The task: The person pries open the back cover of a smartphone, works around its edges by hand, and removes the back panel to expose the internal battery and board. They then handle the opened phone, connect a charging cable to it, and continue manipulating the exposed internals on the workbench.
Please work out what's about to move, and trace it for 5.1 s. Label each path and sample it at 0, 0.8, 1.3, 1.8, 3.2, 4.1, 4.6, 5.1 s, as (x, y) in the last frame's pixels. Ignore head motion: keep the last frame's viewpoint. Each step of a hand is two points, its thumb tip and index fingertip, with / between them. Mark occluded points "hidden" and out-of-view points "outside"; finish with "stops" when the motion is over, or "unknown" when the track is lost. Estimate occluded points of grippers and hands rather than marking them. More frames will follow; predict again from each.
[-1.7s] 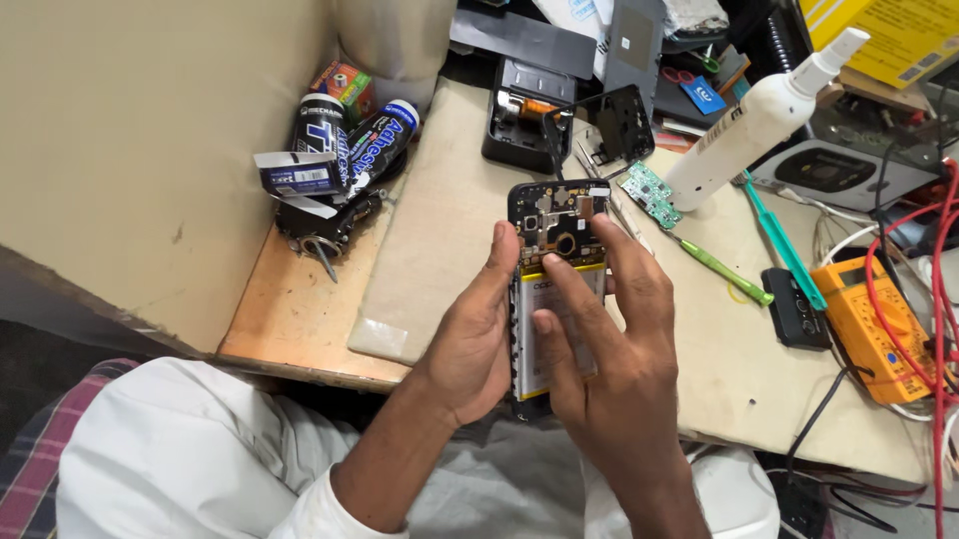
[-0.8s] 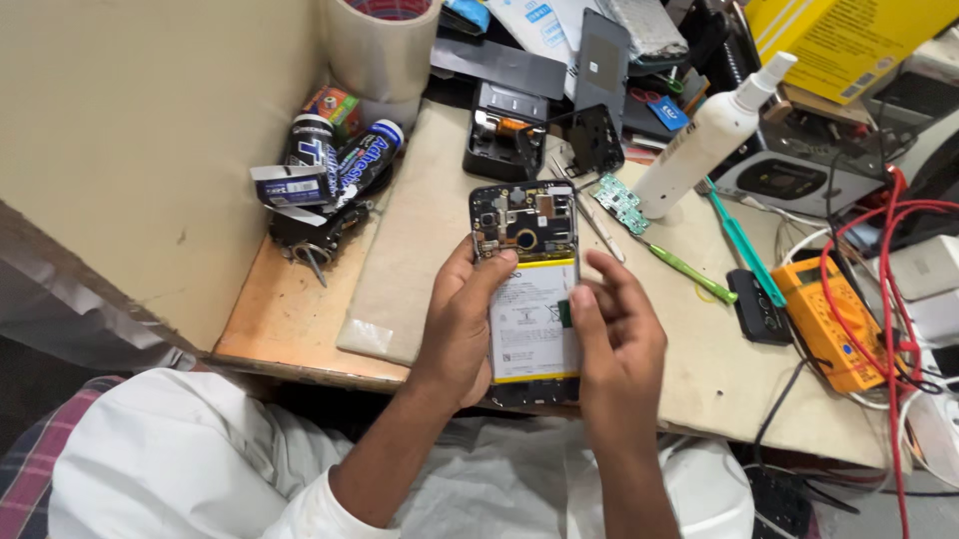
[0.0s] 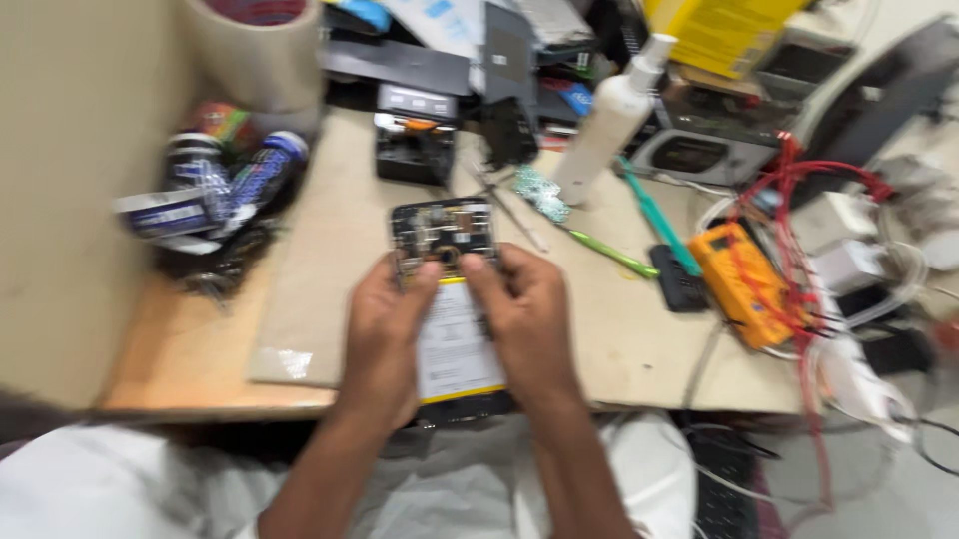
opened Oppo smartphone: (453, 311) (449, 310) (452, 305) (462, 308) (420, 268) (409, 268) (427, 270) (427, 271)
black loudspeaker module: (466, 409) (473, 403) (477, 399) (481, 399) (488, 343) (439, 361) stops
left hand: (435, 268)/(443, 254) (427, 261)/(438, 251) (417, 263)/(430, 253) (427, 274)/(447, 249) (464, 331)/(428, 265) (334, 250)/(440, 237) (350, 243)/(449, 243) (352, 241)/(452, 246)
right hand: (465, 260)/(455, 273) (467, 273)/(459, 265) (491, 346)/(483, 329) (476, 260)/(476, 232) (508, 330)/(499, 297) (469, 368)/(461, 331) (467, 367)/(469, 347) (470, 365)/(484, 343)

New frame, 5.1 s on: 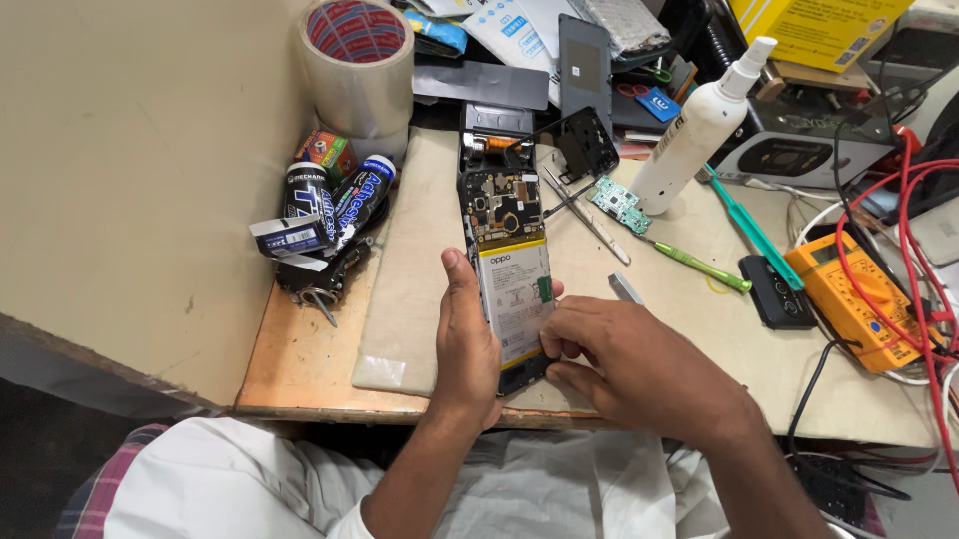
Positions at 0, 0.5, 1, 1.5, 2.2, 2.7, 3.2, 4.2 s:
opened Oppo smartphone: (509, 284) (509, 282) (488, 280) (488, 277) (484, 278) (481, 277) (484, 276) (489, 281)
black loudspeaker module: (523, 374) (522, 373) (524, 365) (603, 313) (668, 439) (690, 460) (703, 443) (669, 295)
left hand: (441, 256)/(533, 259) (442, 254)/(531, 254) (418, 254)/(516, 245) (416, 254)/(513, 243) (411, 252)/(509, 242) (410, 251)/(505, 240) (414, 248)/(511, 240) (415, 248)/(516, 243)
right hand: (552, 379)/(567, 356) (560, 376)/(569, 358) (544, 383)/(542, 340) (621, 335)/(614, 310) (655, 479)/(657, 460) (688, 497)/(676, 486) (722, 486)/(678, 444) (710, 299)/(723, 282)

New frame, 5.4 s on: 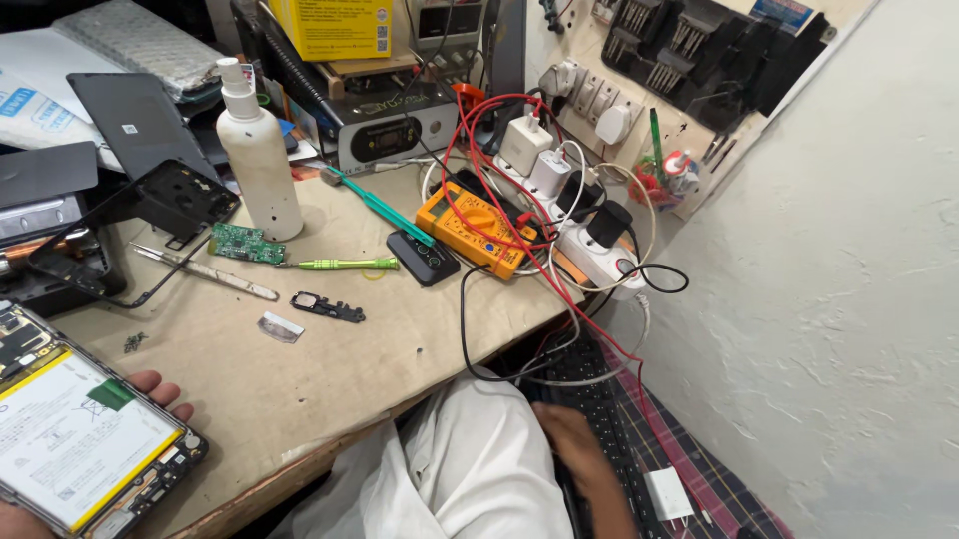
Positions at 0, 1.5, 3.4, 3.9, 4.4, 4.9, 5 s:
opened Oppo smartphone: (67, 427) (92, 413) hidden hidden (117, 461) (79, 420) (80, 417)
red charging cable with white plug: (611, 343) (611, 343) (611, 343) (648, 425) (728, 437) (565, 410) (555, 403)
white charger block: (668, 493) hidden (684, 509) (685, 536) (686, 533) hidden hidden
left hand: (60, 393)/(144, 386) outside/(128, 355) unknown
right hand: (532, 412)/(519, 413) (570, 448)/(571, 427) (689, 487)/(688, 491) outside/(683, 524) (864, 467)/(862, 464) outside (247, 533)/(234, 525)

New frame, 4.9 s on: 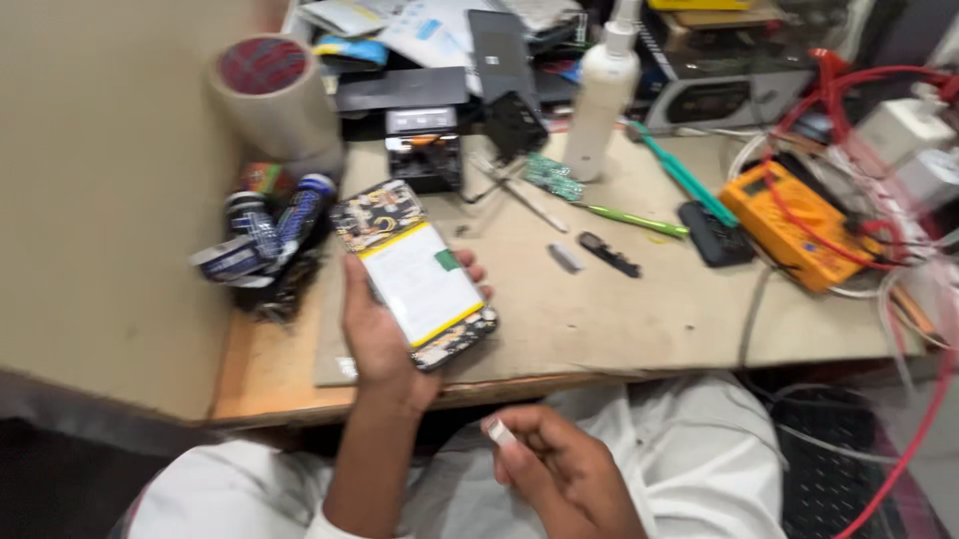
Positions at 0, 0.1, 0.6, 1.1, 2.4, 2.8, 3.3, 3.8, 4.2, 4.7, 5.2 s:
opened Oppo smartphone: (414, 275) (416, 273) (416, 275) (419, 272) (475, 306) (480, 317) (477, 325) (486, 333) (491, 311) (497, 379) (476, 371)
red charging cable with white plug: (899, 467) (878, 453) (843, 440) (838, 444) (553, 458) (557, 471) (552, 472) (546, 480) (581, 457) (576, 472) (571, 492)
left hand: (341, 259)/(431, 233) (339, 258)/(426, 231) (338, 263)/(432, 234) (342, 263)/(443, 238) (435, 264)/(469, 256) (434, 280)/(453, 264) (450, 289)/(466, 276) (460, 289)/(478, 284) (453, 265)/(477, 253) (426, 340)/(450, 228) (454, 361)/(444, 287)
right hand: (509, 448)/(490, 430) (488, 412)/(476, 401) (484, 380)/(476, 370) (487, 379)/(474, 374) (528, 399)/(518, 377) (532, 407)/(525, 383) (505, 291)/(514, 253) (489, 279)/(484, 285) (500, 332)/(530, 261) (531, 382)/(501, 333) (576, 393)/(548, 389)

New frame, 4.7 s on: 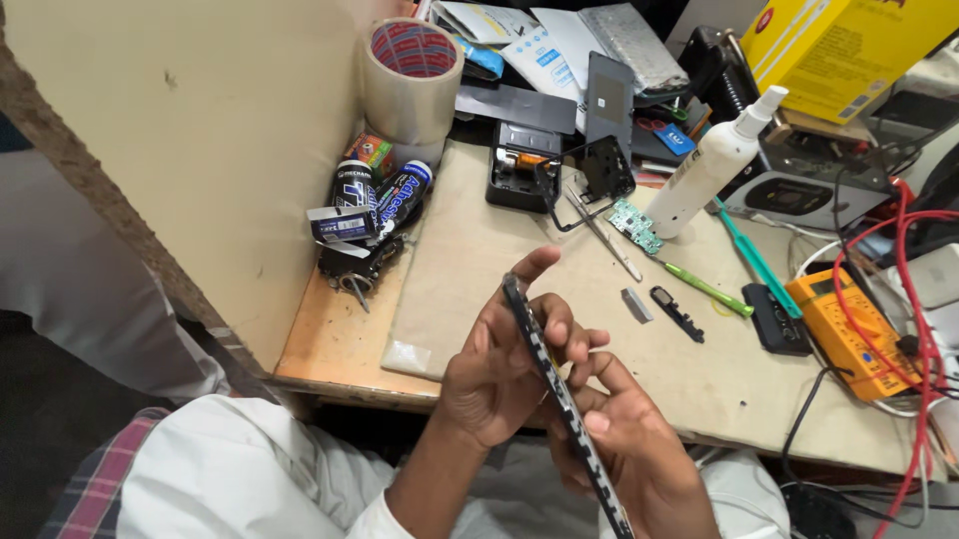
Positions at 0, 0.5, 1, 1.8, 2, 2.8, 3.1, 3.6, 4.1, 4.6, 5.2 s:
red charging cable with white plug: (592, 513) (600, 533) (602, 536) (593, 536) (587, 535) (587, 531) (586, 530) (584, 528) stops
left hand: (523, 353)/(555, 251) (550, 381)/(542, 306) (574, 414)/(558, 328) (576, 425)/(557, 341) (581, 423)/(559, 341) (580, 419)/(558, 340) (577, 418)/(556, 342) (575, 419)/(554, 345) (573, 419)/(552, 344) (571, 417)/(554, 340) (572, 410)/(556, 338)
right hand: (598, 419)/(561, 362) (649, 441)/(620, 430) (647, 466)/(638, 456) (639, 472)/(637, 461) (635, 469)/(634, 458) (634, 462)/(633, 455) (630, 462)/(633, 455) (628, 464)/(631, 453) stops

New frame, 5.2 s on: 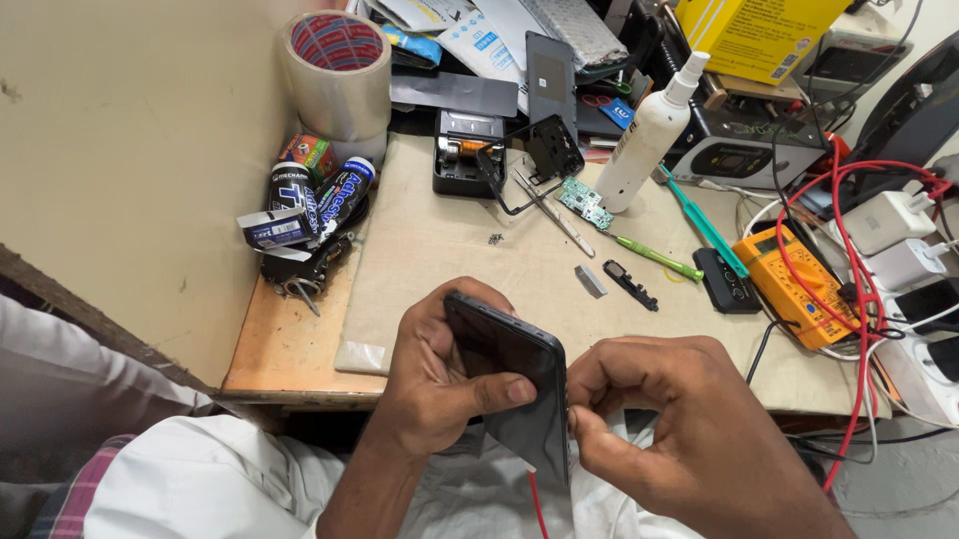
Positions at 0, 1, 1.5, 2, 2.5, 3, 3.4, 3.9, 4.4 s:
opened Oppo smartphone: (517, 386) (528, 336) (517, 343) stops
red charging cable with white plug: (538, 506) (515, 464) (508, 465) stops
left hand: (526, 391)/(506, 321) (547, 283)/(543, 247) (533, 289)/(529, 256) stops
right hand: (580, 432)/(582, 422) (574, 315)/(576, 316) (563, 332)/(565, 326) stops

